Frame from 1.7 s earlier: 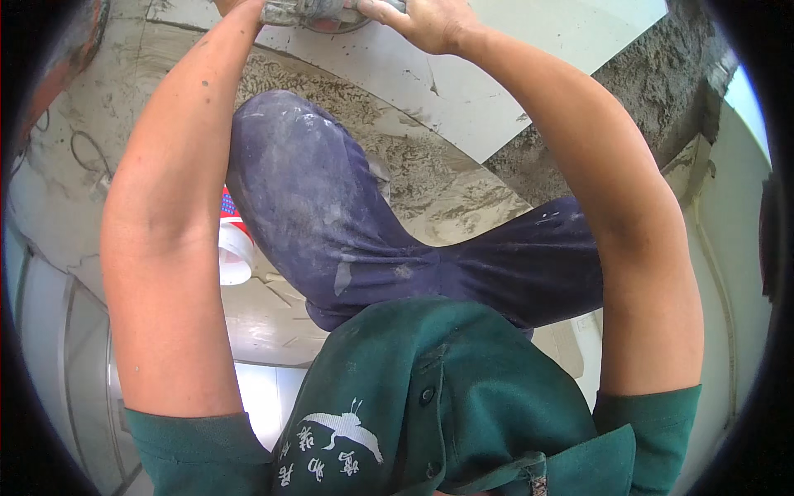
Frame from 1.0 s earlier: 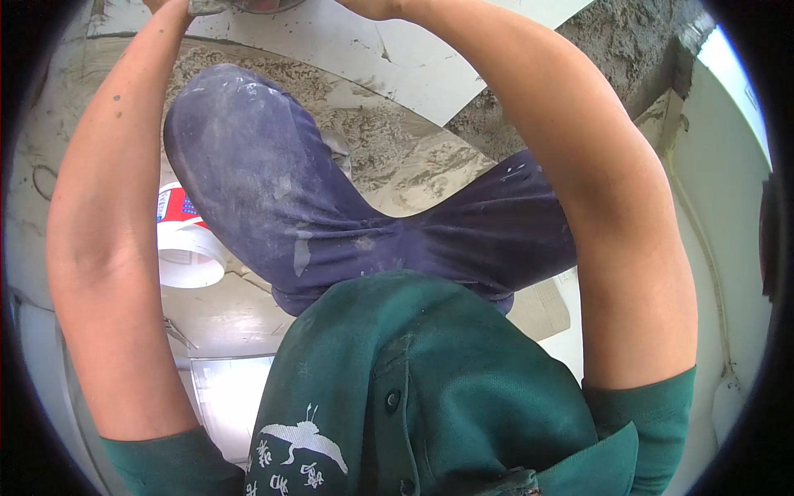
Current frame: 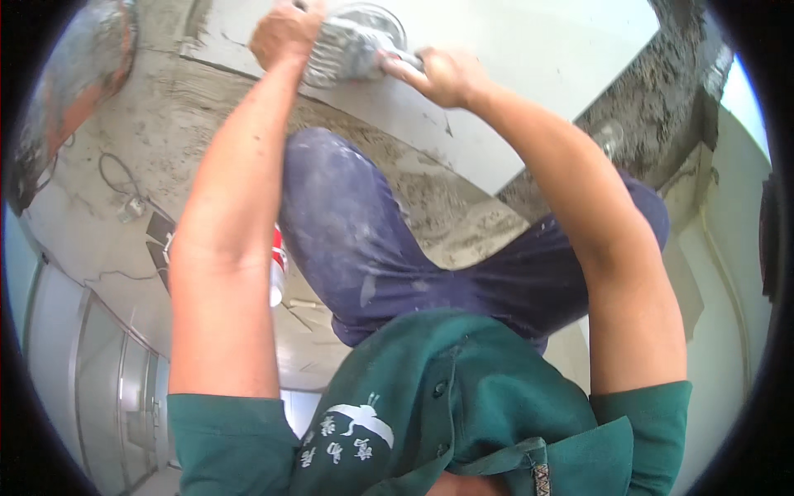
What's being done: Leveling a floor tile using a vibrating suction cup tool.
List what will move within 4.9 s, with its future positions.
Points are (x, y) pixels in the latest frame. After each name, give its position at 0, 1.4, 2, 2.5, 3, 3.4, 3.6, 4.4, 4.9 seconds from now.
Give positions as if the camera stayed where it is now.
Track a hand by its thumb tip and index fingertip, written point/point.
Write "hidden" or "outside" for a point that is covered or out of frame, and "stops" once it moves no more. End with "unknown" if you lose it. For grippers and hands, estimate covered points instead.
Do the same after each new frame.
gray vibrating suction cup tool: (351, 48) (363, 51) outside outside outside outside outside stops
left hand: (322, 1)/(299, 11) (315, 9)/(303, 14) outside outside outside outside outside stops
right hand: (387, 72)/(435, 82) (400, 88)/(422, 78) outside outside outside outside outside outside outside

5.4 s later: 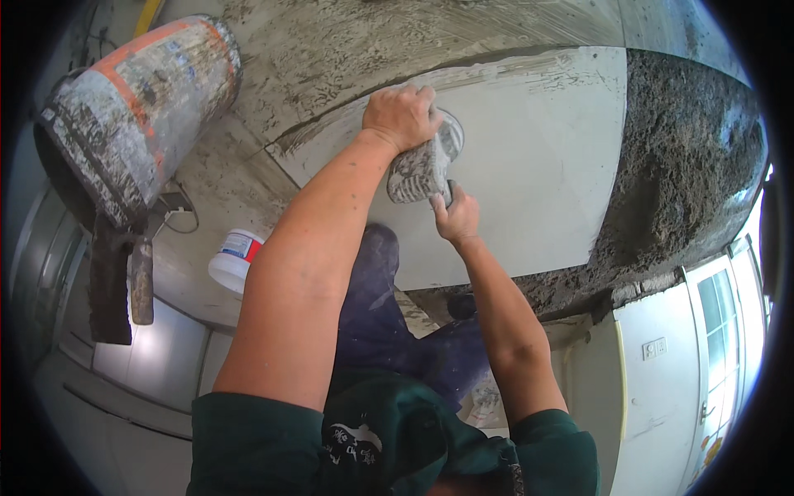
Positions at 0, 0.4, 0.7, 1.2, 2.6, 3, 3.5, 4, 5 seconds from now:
gray vibrating suction cup tool: (424, 160) (421, 156) (422, 158) (417, 160) (372, 163) (367, 163) (373, 161) stops
left hand: (431, 106)/(421, 103) (428, 104)/(419, 101) (429, 104)/(420, 101) (422, 106)/(414, 104) (352, 127)/(344, 115) (350, 126)/(341, 114) (355, 127)/(347, 112) (352, 124)/(343, 110) (359, 120)/(345, 108)
right hand: (429, 190)/(446, 187) (424, 192)/(444, 185) (424, 193)/(444, 184) (419, 193)/(440, 185) (389, 204)/(402, 193) (382, 191)/(401, 189) (388, 186)/(408, 193) (384, 185)/(406, 189) (381, 191)/(410, 193)

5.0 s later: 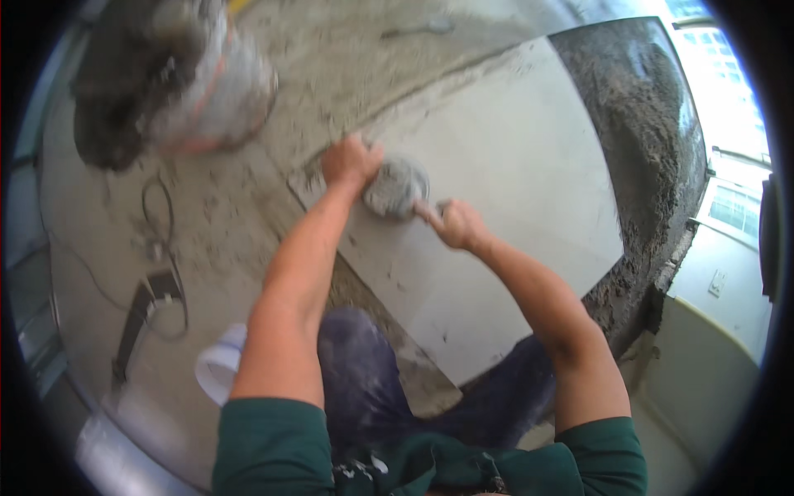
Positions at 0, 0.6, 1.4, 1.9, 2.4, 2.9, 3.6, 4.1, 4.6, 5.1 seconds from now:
gray vibrating suction cup tool: (395, 188) (390, 192) (384, 190) (377, 188) (395, 175) (444, 228) hidden hidden hidden (384, 199)
left hand: (378, 149)/(361, 150) (371, 151)/(359, 153) (367, 149)/(355, 152) (360, 144)/(343, 145) (346, 126)/(336, 132) (420, 350)/(413, 316) (426, 378)/(437, 352) (400, 326)/(382, 294) (417, 376)/(433, 353) (419, 392)/(439, 373)
right hand: (416, 211)/(440, 226) (411, 211)/(436, 229) (406, 209)/(436, 232) (404, 230)/(427, 222) (421, 203)/(441, 209) (423, 239)/(426, 225) (506, 287)/(520, 259) (538, 298)/(546, 275) (543, 330)/(557, 304) (532, 337)/(543, 317)

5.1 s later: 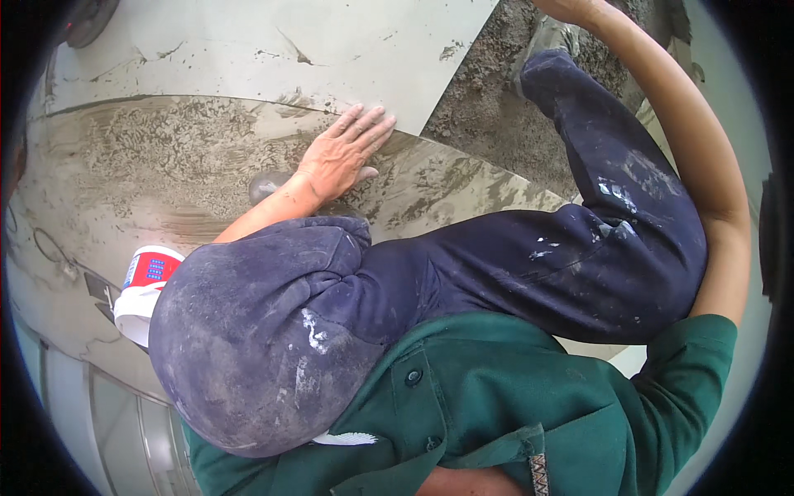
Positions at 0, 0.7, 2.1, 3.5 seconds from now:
left hand: (378, 173)/(391, 126) outside outside unknown

